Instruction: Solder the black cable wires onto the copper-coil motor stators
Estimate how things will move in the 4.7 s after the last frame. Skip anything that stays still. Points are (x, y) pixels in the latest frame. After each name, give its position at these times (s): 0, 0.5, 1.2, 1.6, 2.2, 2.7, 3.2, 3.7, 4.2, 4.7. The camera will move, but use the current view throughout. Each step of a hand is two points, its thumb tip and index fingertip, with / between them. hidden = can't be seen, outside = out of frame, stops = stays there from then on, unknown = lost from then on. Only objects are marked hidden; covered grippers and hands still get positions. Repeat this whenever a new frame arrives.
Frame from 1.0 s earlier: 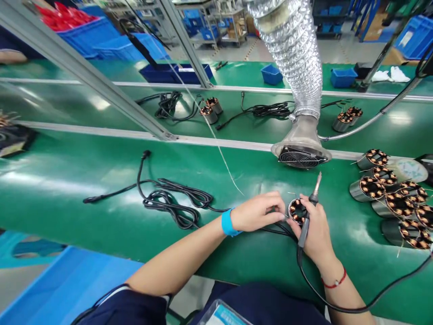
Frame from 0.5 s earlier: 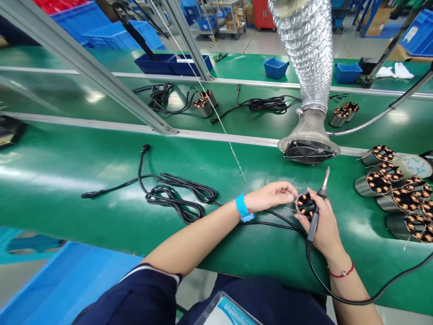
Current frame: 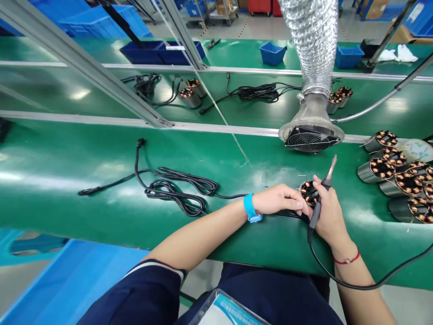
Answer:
soldering iron: (320, 199) (358, 212) (346, 208) (345, 211) (346, 203) (345, 222) (341, 217) (343, 217) (343, 214) (322, 197)
copper-coil motor stator: (309, 193) (319, 191) (319, 191) (319, 191) (314, 190) (313, 188) stops
left hand: (304, 206)/(302, 216) (293, 207)/(285, 209) (295, 196)/(300, 204) (314, 207)/(298, 226) (297, 181)/(293, 184) stops
right hand: (304, 203)/(310, 183) (334, 205)/(346, 188) (319, 202)/(333, 183) (315, 210)/(332, 188) (327, 191)/(335, 171) (343, 216)/(326, 208) (339, 212)/(324, 205) (340, 214)/(326, 203) (329, 208)/(330, 197) (305, 194)/(315, 174)

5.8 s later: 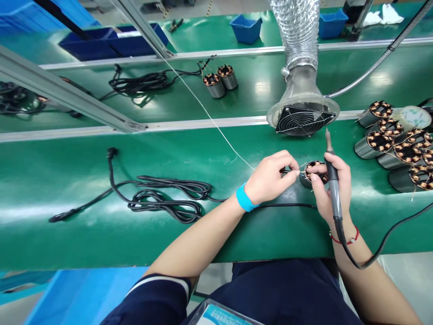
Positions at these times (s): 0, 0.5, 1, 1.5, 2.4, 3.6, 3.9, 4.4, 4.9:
soldering iron: (334, 183) (330, 177) (355, 217) (349, 217) (345, 193) (335, 190) (332, 189) (332, 187) (337, 194)
bundled black power cable: (177, 185) (180, 185) (189, 183) (194, 184) (193, 183) (187, 186) (189, 186) (187, 185) (186, 184)
right hand: (310, 178)/(325, 156) (310, 173)/(321, 152) (333, 208)/(335, 196) (329, 206)/(329, 197) (322, 181)/(331, 157) (312, 181)/(327, 157) (311, 181)/(322, 158) (311, 181)/(323, 157) (315, 193)/(323, 165)

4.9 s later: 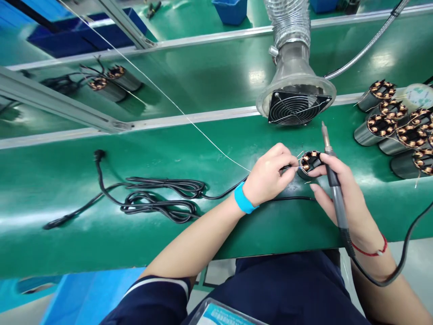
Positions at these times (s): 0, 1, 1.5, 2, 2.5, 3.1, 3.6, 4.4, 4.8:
soldering iron: (335, 185) (355, 216) (354, 216) (352, 218) (354, 193) (339, 176) (321, 174) (326, 175) (328, 182)
copper-coil motor stator: (311, 164) (313, 165) (313, 165) (313, 165) (313, 165) (311, 166) (308, 174) stops
left hand: (291, 166)/(297, 170) (293, 170)/(297, 175) (294, 168)/(298, 173) (295, 169)/(298, 172) (295, 168)/(298, 172) (296, 168)/(297, 162) (297, 168)/(290, 170) (302, 170)/(293, 176) (306, 180)/(301, 190)
right hand: (311, 185)/(318, 155) (335, 208)/(334, 195) (332, 206)/(331, 195) (329, 207)/(330, 195) (334, 185)/(349, 158) (318, 173)/(320, 150) (299, 180)/(305, 154) (304, 178)/(309, 156) (309, 171)/(310, 158)

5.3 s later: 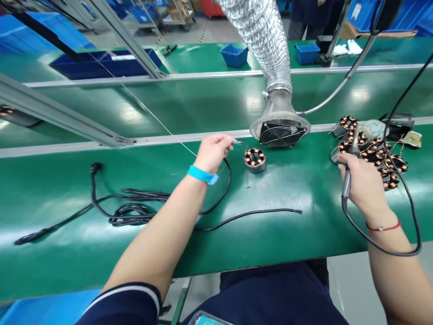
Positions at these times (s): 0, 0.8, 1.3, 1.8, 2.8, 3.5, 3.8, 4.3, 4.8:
soldering iron: (350, 167) (322, 189) (301, 188) (304, 189) (303, 187) (330, 194) (329, 195) (324, 194) (314, 188)
copper-coil motor stator: (255, 161) (241, 148) stops
copper-coil motor stator: (342, 153) (288, 187) (287, 186) (290, 187) (289, 190) (297, 182) stops
bundled black power cable: (152, 196) (163, 198) stops
bundled black power cable: (139, 215) (139, 215) (139, 215) (139, 215) (139, 215) (152, 217) stops
left hand: (232, 140)/(234, 143) (255, 178)/(256, 176) (266, 195)/(265, 201) (272, 177)/(268, 188) (284, 167)/(283, 176) (278, 204)/(272, 205) (279, 210)/(273, 210) (295, 192)/(285, 194) (288, 193)/(283, 195)
right hand: (341, 166)/(338, 156) (305, 194)/(308, 182) (282, 197)/(293, 175) (285, 199)/(295, 179) (287, 201)/(291, 179) (306, 197)/(316, 176) (304, 193)/(313, 173) (298, 196)/(309, 173) (293, 192)/(300, 173)

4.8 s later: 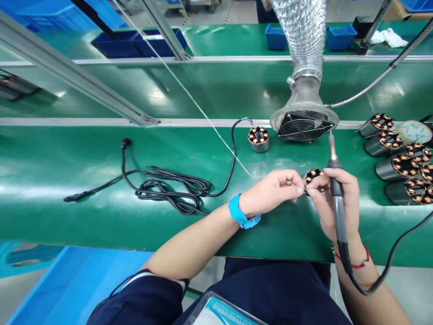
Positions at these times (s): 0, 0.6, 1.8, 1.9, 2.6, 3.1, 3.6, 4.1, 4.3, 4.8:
soldering iron: (337, 191) (344, 205) (343, 206) (342, 207) (342, 191) (324, 184) (323, 184) (323, 186) (325, 183) (348, 198)
left hand: (306, 192)/(300, 194) (292, 172)/(292, 175) (293, 169)/(293, 172) (293, 169)/(293, 172) (295, 169)/(294, 172) (297, 175)/(296, 181) (298, 177)/(301, 181) (292, 179)/(290, 182) (290, 178)/(288, 180) (292, 176)/(291, 178)
right hand: (311, 192)/(323, 173) (333, 199)/(329, 186) (328, 198)/(323, 186) (326, 199)/(322, 187) (323, 181)/(330, 160) (303, 182)/(313, 160) (303, 182)/(312, 162) (304, 181)/(315, 159) (303, 184)/(313, 161) (329, 183)/(340, 162)

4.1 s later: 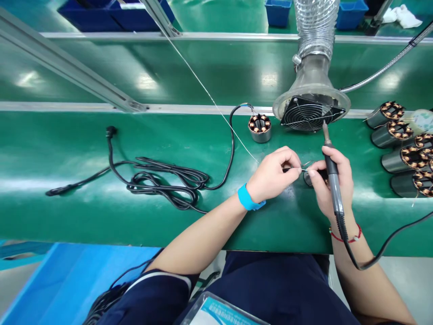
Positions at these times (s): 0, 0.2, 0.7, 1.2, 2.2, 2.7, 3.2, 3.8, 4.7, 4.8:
soldering iron: (332, 179) (333, 176) (360, 191) (353, 216) (354, 195) (337, 186) (335, 184) (342, 191) (362, 225) (361, 230)
bundled black power cable: (163, 188) (164, 186) (169, 187) (179, 185) (180, 185) (177, 185) (171, 188) (170, 188) (182, 189) (183, 189)
left hand: (297, 170)/(295, 173) (295, 169)/(293, 171) (297, 167)/(297, 169) (295, 166)/(298, 171) (295, 165)/(298, 169) (298, 169)/(299, 172) (307, 172)/(307, 178) (295, 173)/(303, 179) (299, 179)/(304, 185) (298, 180)/(303, 186)
right hand: (311, 172)/(324, 149) (309, 176)/(321, 151) (339, 175)/(352, 152) (335, 206)/(333, 197) (335, 189)/(355, 164) (314, 181)/(330, 159) (312, 179)/(328, 157) (318, 189)/(327, 163) (343, 218)/(349, 205) (343, 223)/(345, 211)

